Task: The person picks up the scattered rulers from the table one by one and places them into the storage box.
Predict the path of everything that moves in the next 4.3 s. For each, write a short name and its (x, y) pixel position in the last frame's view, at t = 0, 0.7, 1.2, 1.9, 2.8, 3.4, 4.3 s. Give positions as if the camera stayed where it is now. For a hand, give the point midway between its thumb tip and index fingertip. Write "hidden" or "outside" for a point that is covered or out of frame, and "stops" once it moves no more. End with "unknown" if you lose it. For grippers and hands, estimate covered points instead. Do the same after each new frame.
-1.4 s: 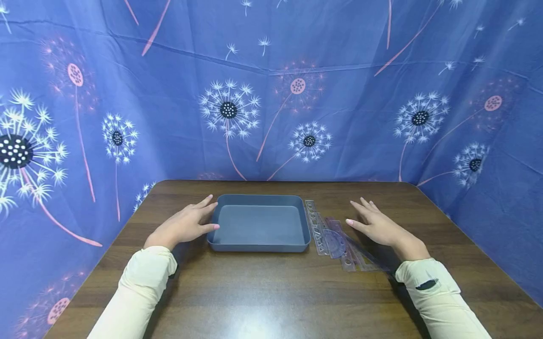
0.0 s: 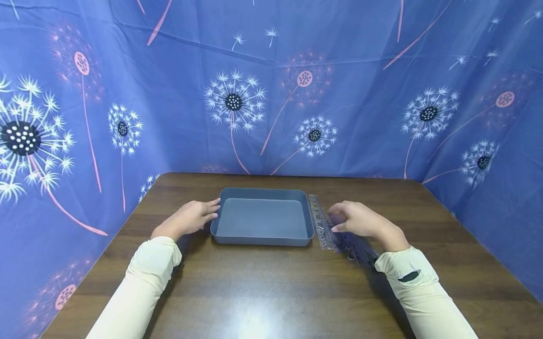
purple transparent protractor: (339, 238) (338, 238) (338, 237) (338, 241) (339, 208) (320, 208) (291, 231)
right hand: (337, 224) (342, 238) (342, 238) (343, 239) (346, 196) (331, 195) (307, 229)

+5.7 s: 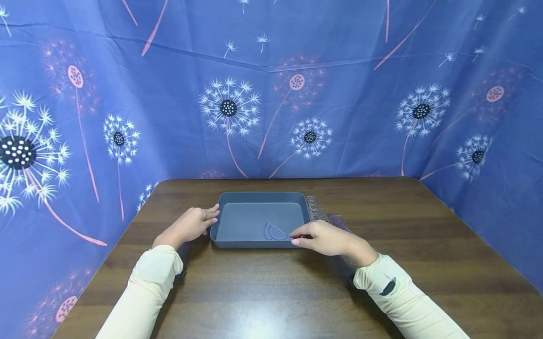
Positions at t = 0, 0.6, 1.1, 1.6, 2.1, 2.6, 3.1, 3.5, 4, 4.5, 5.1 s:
clear ruler with round holes: hidden (348, 243) (347, 241) (347, 242) (346, 240) (346, 239) (350, 238) (353, 239) (355, 219) (346, 196) (311, 215)
right hand: (297, 239) (333, 212) (342, 227) (343, 228) (343, 226) (346, 225) (346, 220) (349, 216) (361, 192) (366, 174) (326, 195)

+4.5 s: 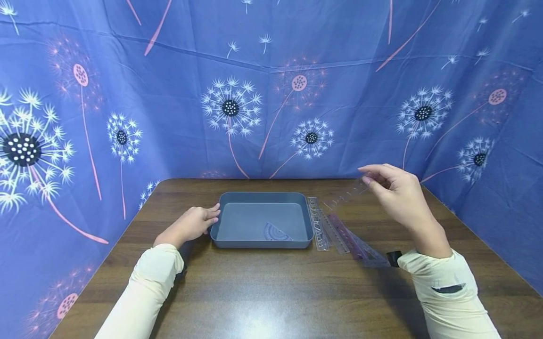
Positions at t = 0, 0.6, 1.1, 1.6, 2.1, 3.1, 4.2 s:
clear ruler with round holes: (346, 197) (312, 215) (304, 219) (294, 225) (276, 236) (268, 241) (269, 240)
right hand: (367, 175) (327, 195) (318, 203) (315, 210) (305, 234) (295, 249) (301, 235)

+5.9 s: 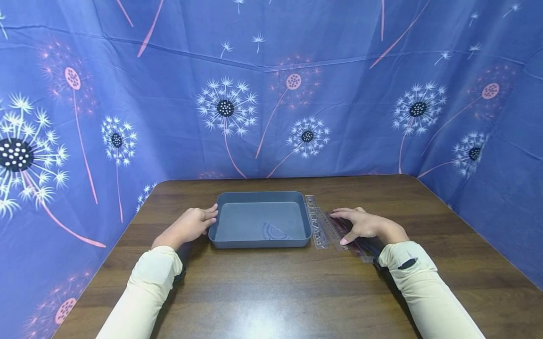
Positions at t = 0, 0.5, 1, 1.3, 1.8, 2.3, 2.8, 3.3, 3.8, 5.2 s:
pink transparent stencil ruler: (346, 234) (348, 236) (351, 241) (353, 239) (354, 238) (355, 236) (357, 236) (357, 228) (341, 209) (291, 220)
right hand: (342, 231) (343, 234) (348, 236) (350, 233) (350, 229) (347, 224) (345, 221) (351, 208) (345, 185) (315, 207)

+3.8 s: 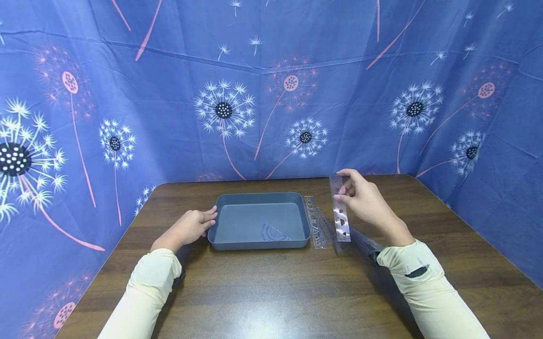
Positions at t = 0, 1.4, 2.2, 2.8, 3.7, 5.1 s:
pink transparent stencil ruler: (340, 209) (290, 221) (265, 237) stops
right hand: (343, 186) (313, 208) (294, 237) (292, 250) (292, 250) (321, 233)

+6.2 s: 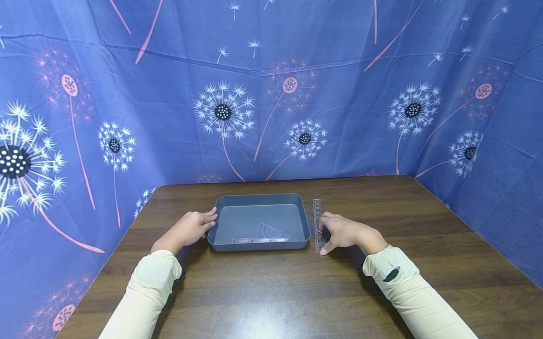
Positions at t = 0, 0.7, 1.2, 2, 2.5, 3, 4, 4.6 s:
clear patterned stencil ruler: (318, 226) (326, 226) (324, 228) (320, 215) (320, 205) (300, 207) (265, 236) (293, 236)
right hand: (327, 246) (325, 244) (326, 246) (326, 220) (330, 210) (316, 216) (291, 249) (316, 236)

